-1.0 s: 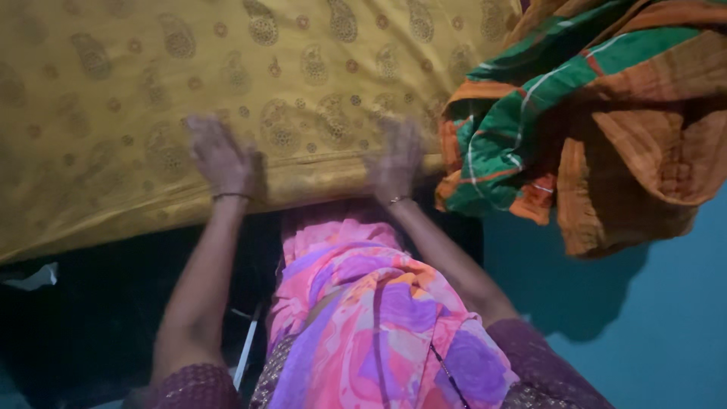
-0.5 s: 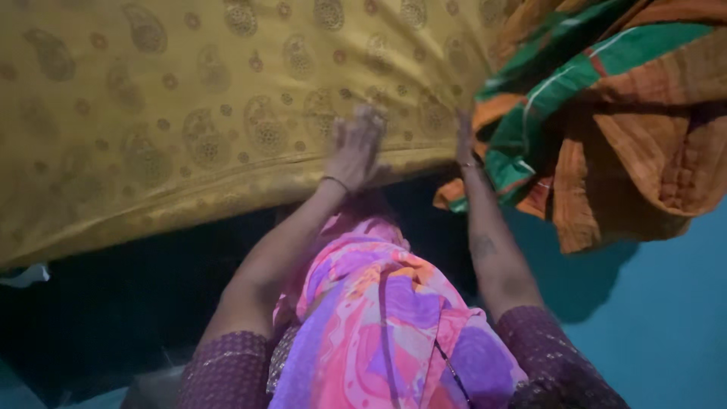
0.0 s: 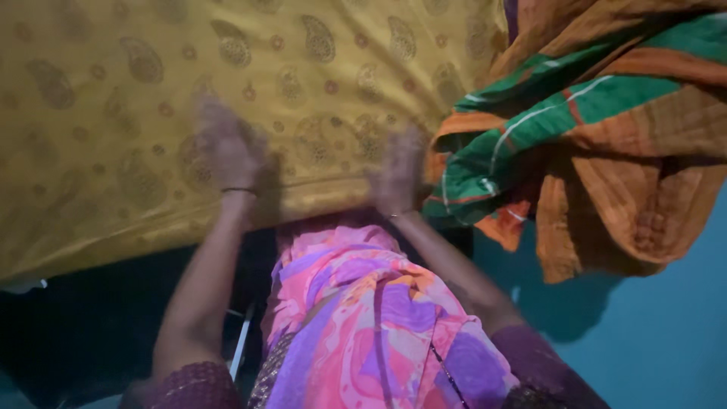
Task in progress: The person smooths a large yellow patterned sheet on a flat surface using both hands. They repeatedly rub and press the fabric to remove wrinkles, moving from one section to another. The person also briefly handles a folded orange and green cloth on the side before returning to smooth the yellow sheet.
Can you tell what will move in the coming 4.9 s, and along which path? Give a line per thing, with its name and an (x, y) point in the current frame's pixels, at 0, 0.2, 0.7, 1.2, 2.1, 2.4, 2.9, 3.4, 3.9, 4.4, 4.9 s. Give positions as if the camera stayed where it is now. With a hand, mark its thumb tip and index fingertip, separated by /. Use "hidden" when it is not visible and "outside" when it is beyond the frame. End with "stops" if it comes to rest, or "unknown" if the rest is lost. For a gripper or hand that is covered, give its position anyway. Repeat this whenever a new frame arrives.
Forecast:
yellow paisley sheet: (256, 91) (258, 74) (254, 38) (238, 1) outside outside outside outside outside outside outside
orange and green cloth: (585, 136) (585, 136) (608, 130) (643, 115) stops
left hand: (264, 133)/(230, 103) (257, 105)/(202, 86) (369, 144)/(370, 112) outside outside outside outside outside outside outside outside
right hand: (366, 168)/(398, 135) (332, 142)/(339, 90) (448, 82)/(490, 62) (312, 29)/outside outside outside (251, 4)/outside outside outside outside outside

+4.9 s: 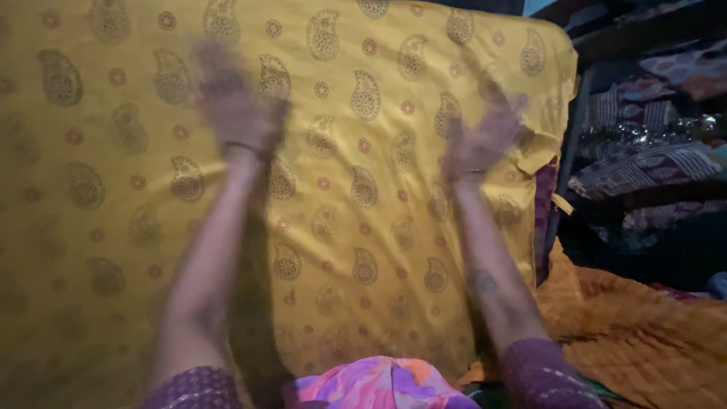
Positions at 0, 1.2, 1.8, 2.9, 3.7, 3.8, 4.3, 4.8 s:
yellow paisley sheet: (275, 218) (266, 237) (262, 268) (259, 333) (313, 364) (320, 374) (321, 375) (335, 383)
orange and green cloth: (636, 352) (636, 352) (636, 352) (603, 368) (607, 406) stops
left hand: (283, 96)/(234, 57) (236, 183)/(178, 165) (171, 297)/(114, 295) (169, 403)/outside outside/(272, 398) outside (358, 407)/(349, 387) outside
right hand: (450, 113)/(502, 94) (441, 187)/(488, 177) (497, 266)/(542, 271) (458, 385)/(496, 382) (435, 379)/(473, 367) (455, 389)/(495, 376) outside/(379, 396) (443, 389)/(480, 375)

